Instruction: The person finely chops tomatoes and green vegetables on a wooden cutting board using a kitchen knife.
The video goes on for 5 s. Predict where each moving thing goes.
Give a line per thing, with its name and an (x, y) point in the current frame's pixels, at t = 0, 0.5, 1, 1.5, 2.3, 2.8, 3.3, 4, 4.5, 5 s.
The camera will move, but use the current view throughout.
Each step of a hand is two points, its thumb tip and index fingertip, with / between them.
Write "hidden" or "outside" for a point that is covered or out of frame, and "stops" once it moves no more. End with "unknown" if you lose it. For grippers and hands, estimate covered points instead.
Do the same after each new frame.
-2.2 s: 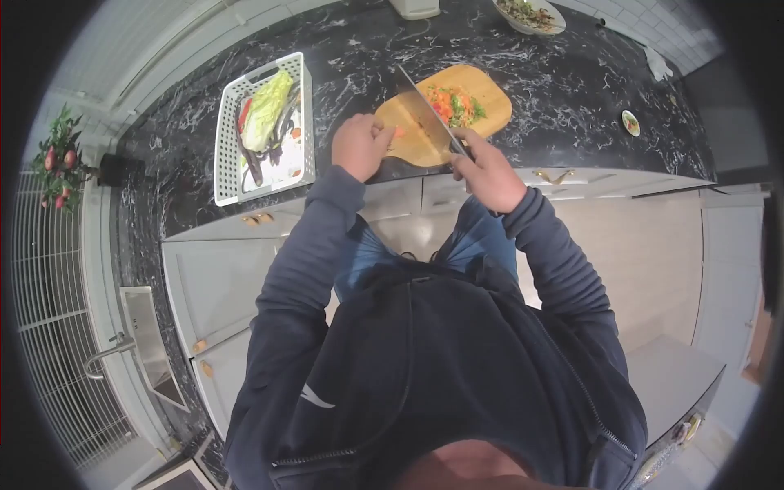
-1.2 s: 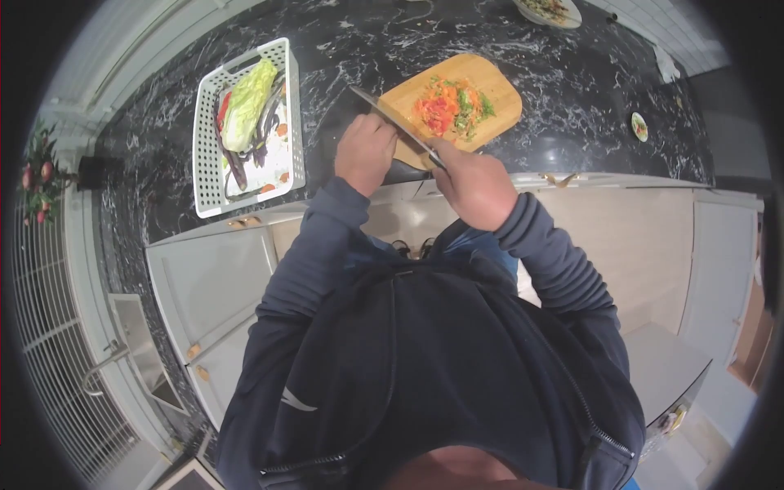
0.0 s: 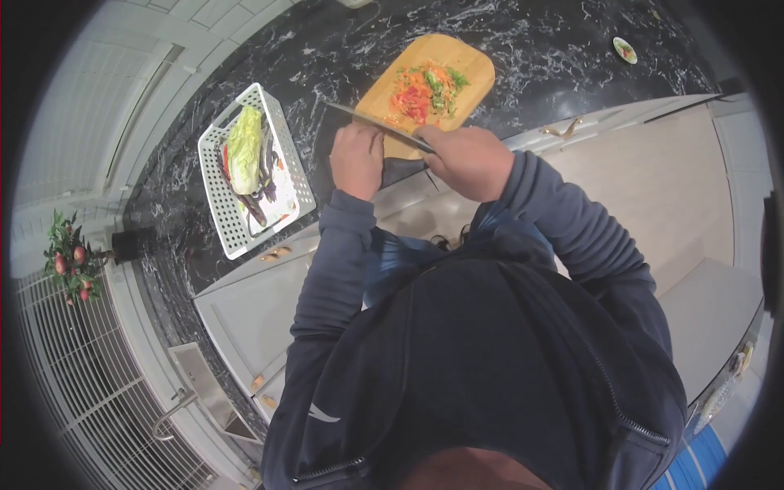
right hand: (433, 160)/(425, 142) (434, 159)/(425, 142) (435, 166)/(426, 147) (433, 166)/(427, 146) (431, 168)/(428, 155) (431, 163)/(429, 149) (431, 166)/(428, 151) (436, 159)/(431, 142) (437, 171)/(432, 154) (439, 173)/(434, 156)

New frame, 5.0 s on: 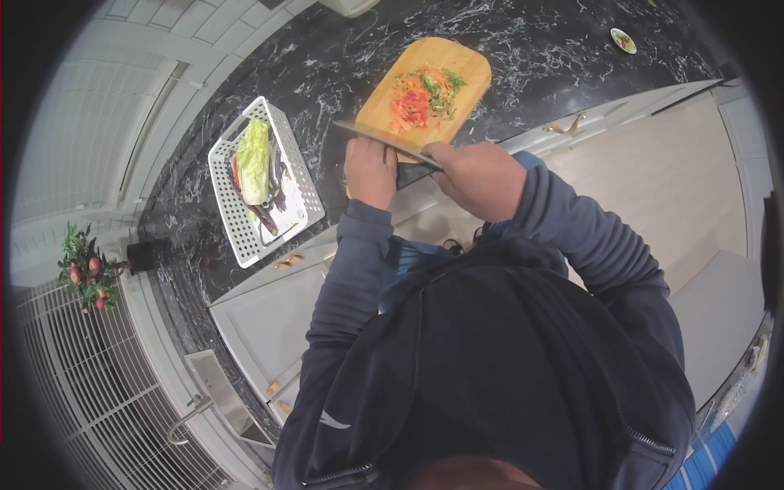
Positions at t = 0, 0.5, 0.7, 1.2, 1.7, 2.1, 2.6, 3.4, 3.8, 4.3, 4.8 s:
kitchen cleaver: (386, 141) (389, 135) (389, 137) (387, 142) (388, 137) (388, 139) (382, 128) (385, 131) (390, 128) (391, 125) (390, 133)
right hand: (443, 176)/(437, 159) (443, 174)/(442, 157) (444, 174)/(443, 158) (446, 174)/(443, 160) (446, 171)/(448, 159) (443, 172)/(446, 159) (435, 161)/(439, 153) (438, 158)/(447, 159) (439, 158)/(446, 153) (436, 149)/(447, 153) (442, 157)/(451, 155)

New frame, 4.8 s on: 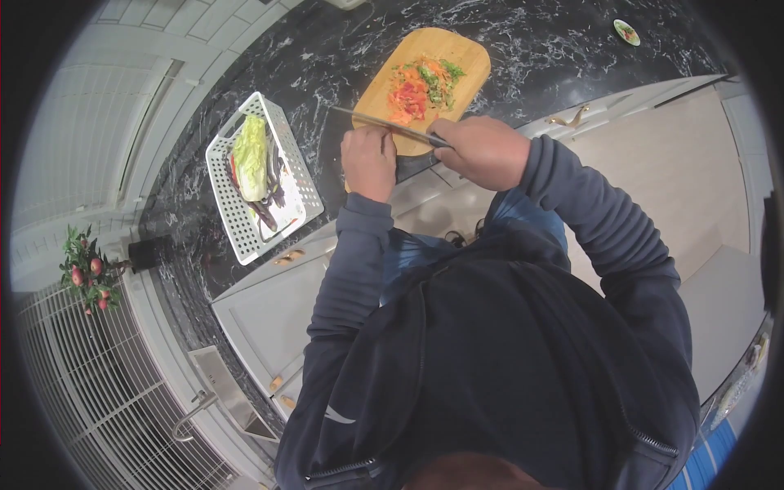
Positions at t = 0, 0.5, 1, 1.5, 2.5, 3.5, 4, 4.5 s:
kitchen cleaver: (387, 126) (385, 125) (388, 122) (386, 124) (389, 124) (449, 112) (414, 80) (385, 105)
left hand: (385, 135)/(387, 136) (385, 135)/(386, 134) (385, 134)/(387, 133) (384, 136)/(386, 133) (353, 153)/(343, 145) (452, 122)/(449, 111) (243, 184)/(234, 168) (253, 208)/(256, 214)
right hand: (441, 151)/(450, 149) (439, 151)/(448, 147) (440, 149)/(450, 146) (440, 151)/(448, 148) (440, 145)/(450, 147) (503, 129)/(499, 125) (477, 135)/(466, 112) (440, 141)/(430, 125)

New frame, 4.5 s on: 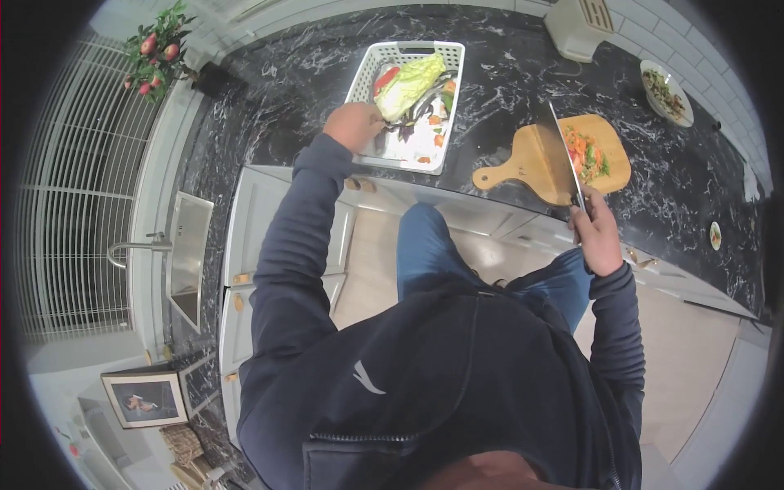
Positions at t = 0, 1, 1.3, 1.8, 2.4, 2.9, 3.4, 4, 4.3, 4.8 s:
kitchen cleaver: (560, 149) (553, 157) (557, 153) (562, 155) (540, 154) (546, 146) (539, 155) (540, 142) (540, 136) (547, 141)
thin purple eggplant strip: (390, 124) (386, 52) (467, 129) (531, 174) (530, 188) stops
left hand: (379, 121)/(374, 128) (368, 47)/(367, 47) (467, 95)/(461, 94) (531, 164)/(528, 157) (535, 166)/(528, 167) stops
right hand: (577, 207)/(574, 190) (563, 211)/(563, 194) (564, 204)/(564, 187) (579, 209)/(571, 189) (562, 212)/(557, 192) (562, 197)/(558, 187) (560, 212)/(558, 192) (555, 189)/(553, 177) (555, 186)/(559, 188) (561, 189)/(562, 186)

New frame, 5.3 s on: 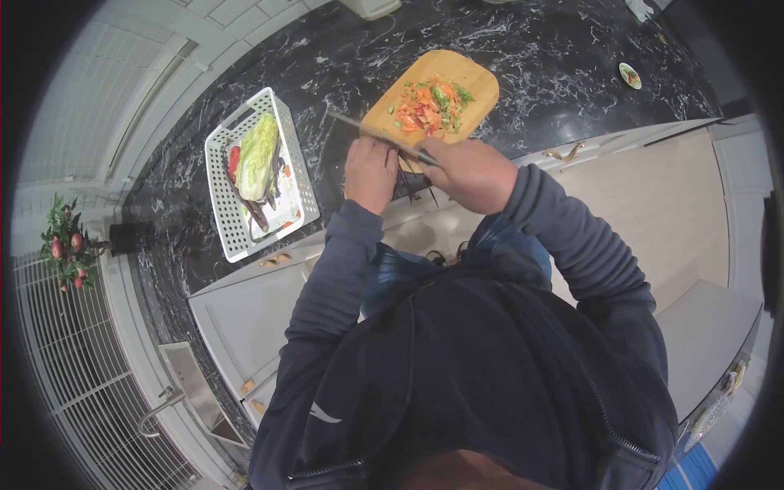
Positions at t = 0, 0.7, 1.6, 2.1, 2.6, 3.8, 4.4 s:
kitchen cleaver: (379, 135) (376, 135) (403, 107) (416, 103) (402, 98) (378, 103) (375, 122)
thin purple eggplant strip: (403, 169) (403, 174) (404, 160) (408, 141) (364, 137) (411, 163) (418, 177)
left hand: (390, 150)/(389, 152) (391, 148)/(388, 156) (392, 147)/(391, 150) (373, 119)/(375, 127) (343, 117)/(349, 122) (291, 172)/(296, 186) (353, 155)/(352, 164)
right hand: (431, 171)/(428, 158) (428, 167)/(425, 152) (443, 148)/(441, 141) (453, 148)/(449, 147) (423, 151)/(428, 129) (397, 165)/(402, 133) (415, 168)/(405, 142)

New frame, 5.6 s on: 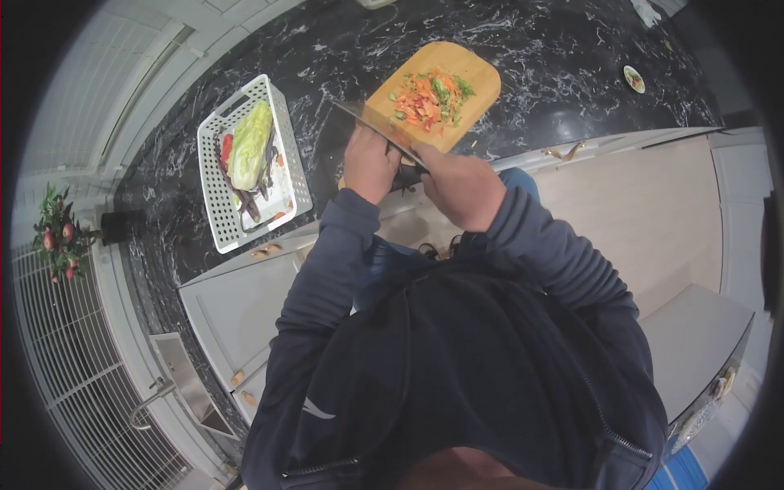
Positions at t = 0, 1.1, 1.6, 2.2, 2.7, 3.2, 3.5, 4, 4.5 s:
left hand: (396, 142)/(393, 130) (388, 140)/(385, 149) (388, 142)/(386, 151) (388, 141)/(388, 144) (388, 143)/(389, 147) (394, 148)/(389, 151) (390, 147)/(386, 154) (395, 149)/(395, 145) (399, 148)/(396, 144)

